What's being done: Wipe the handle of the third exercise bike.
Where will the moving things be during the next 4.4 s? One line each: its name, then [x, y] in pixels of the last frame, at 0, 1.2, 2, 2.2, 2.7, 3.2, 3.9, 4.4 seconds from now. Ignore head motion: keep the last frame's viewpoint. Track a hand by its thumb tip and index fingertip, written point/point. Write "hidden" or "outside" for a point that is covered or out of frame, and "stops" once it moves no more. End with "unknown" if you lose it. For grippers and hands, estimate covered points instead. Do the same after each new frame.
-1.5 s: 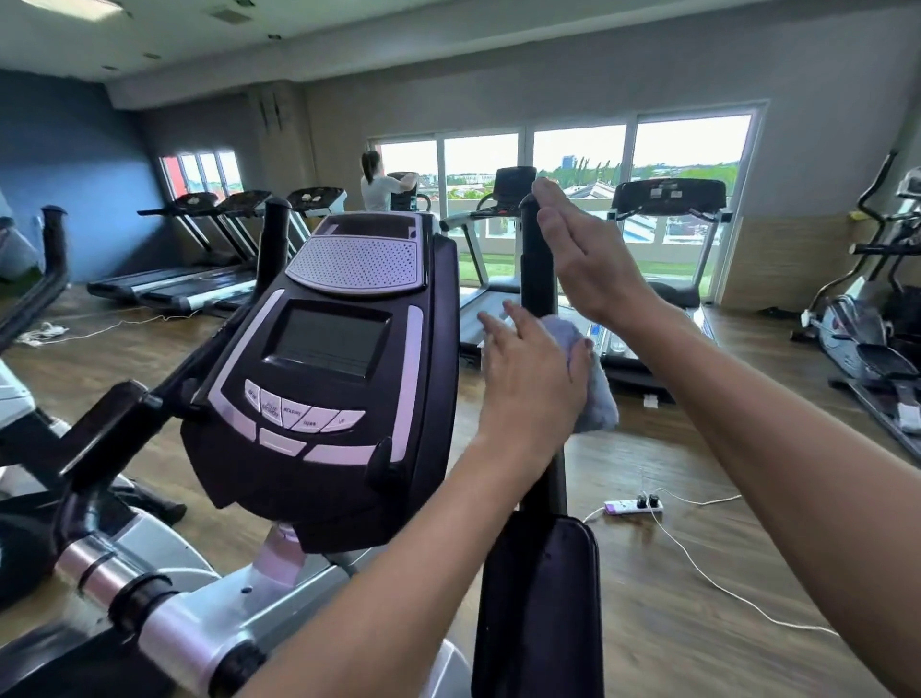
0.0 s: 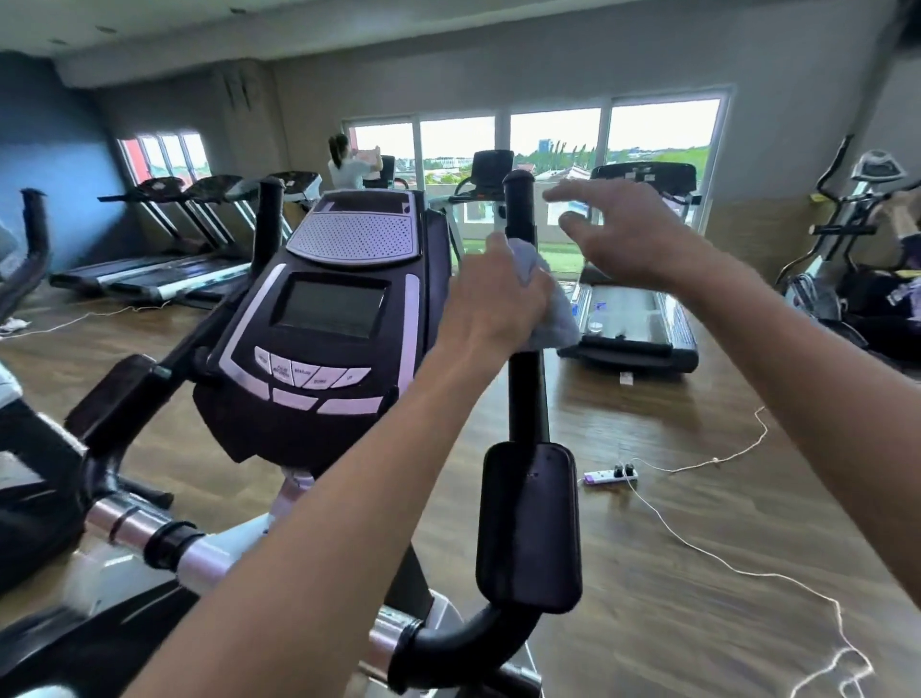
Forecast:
light blue cleaning cloth: [544, 299] [557, 504] [553, 555] [548, 449] [554, 451] [555, 499] [556, 514] [555, 561]
left hand: [537, 264]/[504, 250] [569, 459]/[526, 405] [565, 532]/[525, 452] [567, 406]/[523, 356] [604, 461]/[537, 385] [600, 495]/[548, 420] [573, 473]/[538, 422] [573, 524]/[539, 469]
right hand: [563, 215]/[542, 192] [589, 347]/[529, 368] [580, 352]/[528, 371] [577, 339]/[523, 370] [591, 334]/[529, 371] [590, 342]/[531, 370] [581, 347]/[529, 373] [569, 351]/[525, 373]

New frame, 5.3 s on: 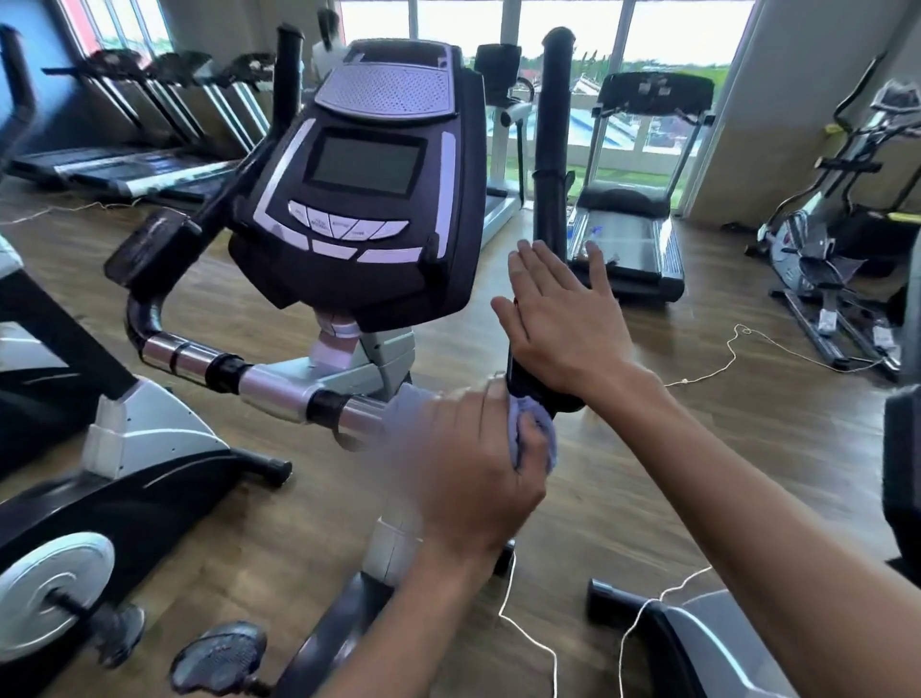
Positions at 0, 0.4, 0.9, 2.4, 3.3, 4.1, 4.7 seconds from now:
light blue cleaning cloth: [507, 429] [499, 431] [483, 432] [465, 430] [439, 428] [462, 438] [458, 442]
left hand: [512, 409]/[496, 390] [518, 410]/[496, 395] [500, 421]/[485, 405] [486, 432]/[463, 362] [474, 390]/[467, 385] [485, 429]/[483, 415] [489, 434]/[485, 402]
right hand: [501, 293]/[517, 247] [495, 303]/[523, 246] [494, 317]/[522, 257] [502, 324]/[519, 271] [501, 326]/[520, 272] [506, 319]/[520, 278] [508, 320]/[523, 276]

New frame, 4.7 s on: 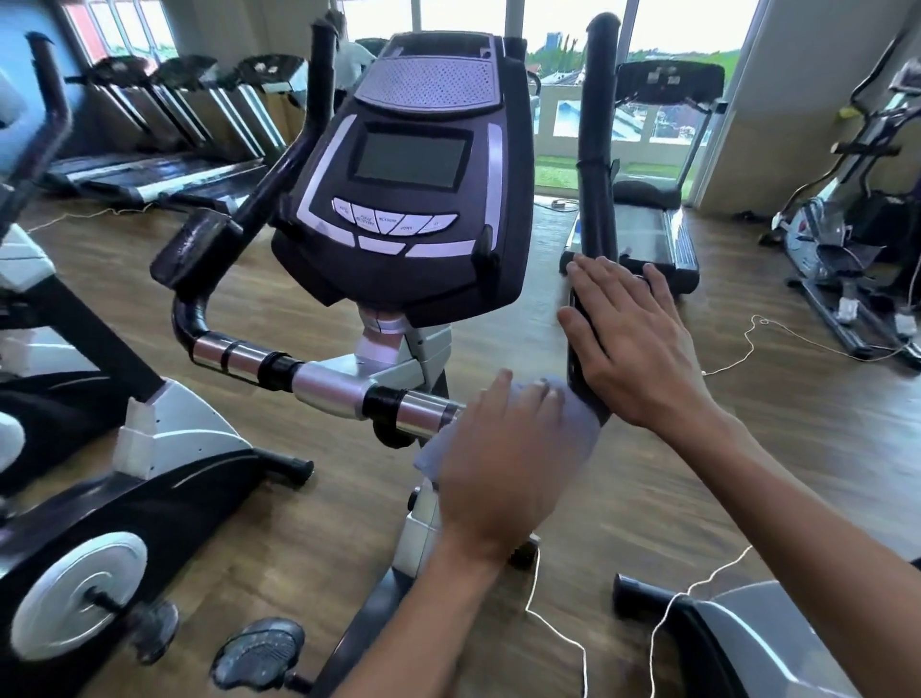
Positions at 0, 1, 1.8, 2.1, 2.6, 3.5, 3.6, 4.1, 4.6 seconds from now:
light blue cleaning cloth: [521, 435] [535, 437] [507, 429] [468, 419] [491, 357] [599, 285] [597, 280] [609, 235] [606, 228]
left hand: [554, 426]/[545, 394] [553, 410]/[547, 400] [518, 399]/[512, 409] [476, 380]/[473, 390] [448, 314]/[464, 339] [650, 222]/[595, 207] [646, 215]/[585, 191] [635, 194]/[558, 180] [639, 195]/[557, 179]
right hand: [570, 310]/[576, 266] [570, 317]/[578, 262] [581, 307]/[580, 265] [586, 346]/[587, 293] [702, 348]/[656, 312] [756, 240]/[688, 236] [762, 239]/[697, 235] [759, 197]/[700, 198] [719, 193]/[670, 192]

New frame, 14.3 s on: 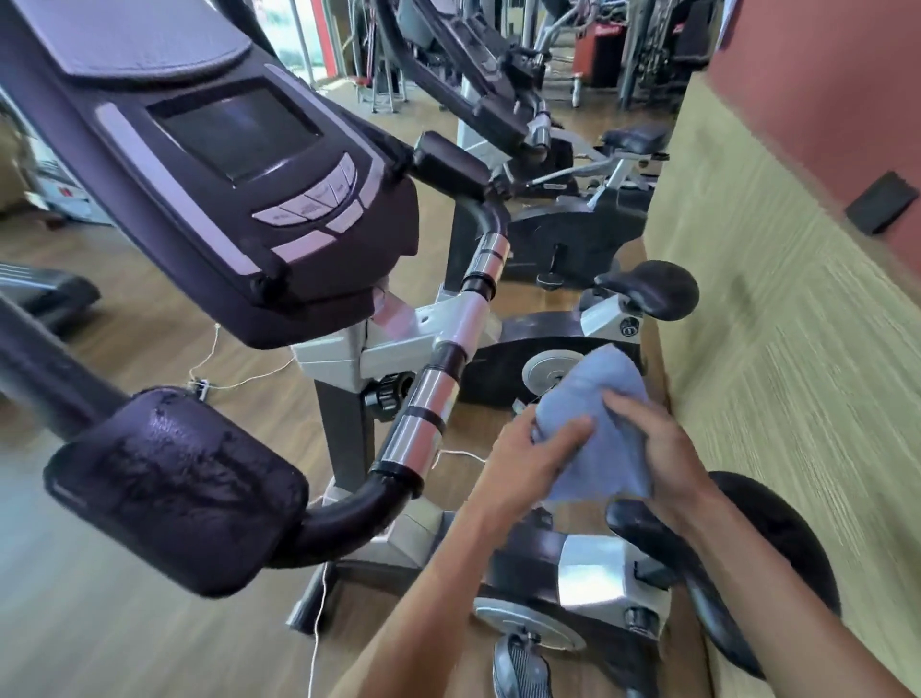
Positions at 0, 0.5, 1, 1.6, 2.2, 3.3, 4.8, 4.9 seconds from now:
light blue cleaning cloth: [594, 425] [535, 344] [513, 355] [100, 254] outside outside outside outside

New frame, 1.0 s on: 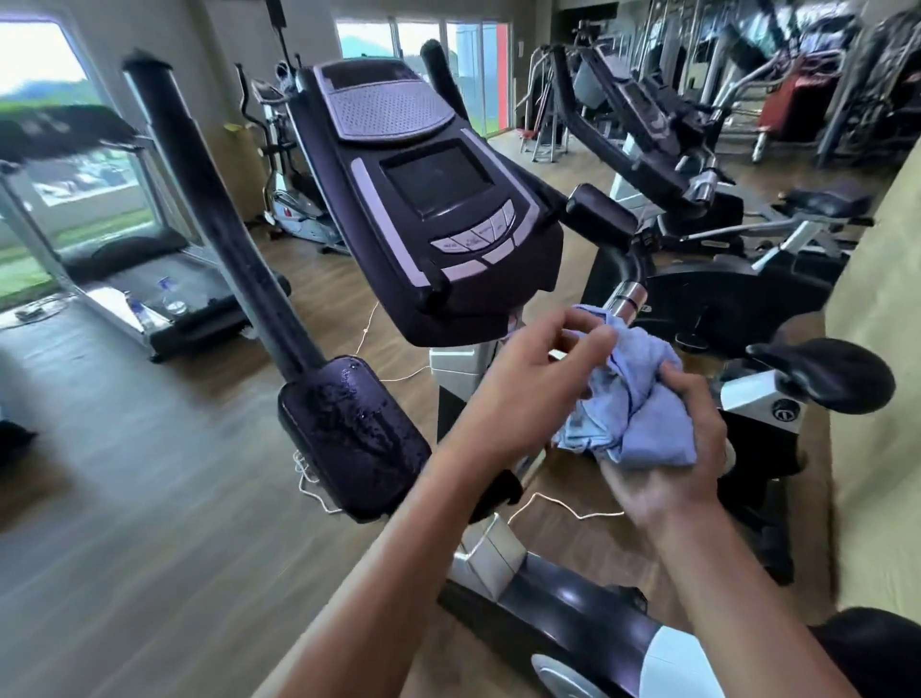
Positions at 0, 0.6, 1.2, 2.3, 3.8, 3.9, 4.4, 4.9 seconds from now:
light blue cleaning cloth: [627, 394] [345, 258] [222, 283] [169, 170] [207, 230] [237, 285] [250, 311] [277, 329]
left hand: [609, 327]/[609, 340] [175, 192]/[202, 202] [192, 235]/[195, 234] [124, 69]/[132, 47] [125, 67]/[138, 48] [132, 73]/[150, 56] [129, 71]/[157, 55] [127, 75]/[150, 49]
right hand: [648, 360]/[612, 336] [343, 245]/[345, 193] [177, 295]/[223, 188] [127, 165]/[198, 98] [167, 203]/[210, 152] [194, 264]/[228, 206] [209, 291]/[239, 236] [240, 321]/[269, 289]

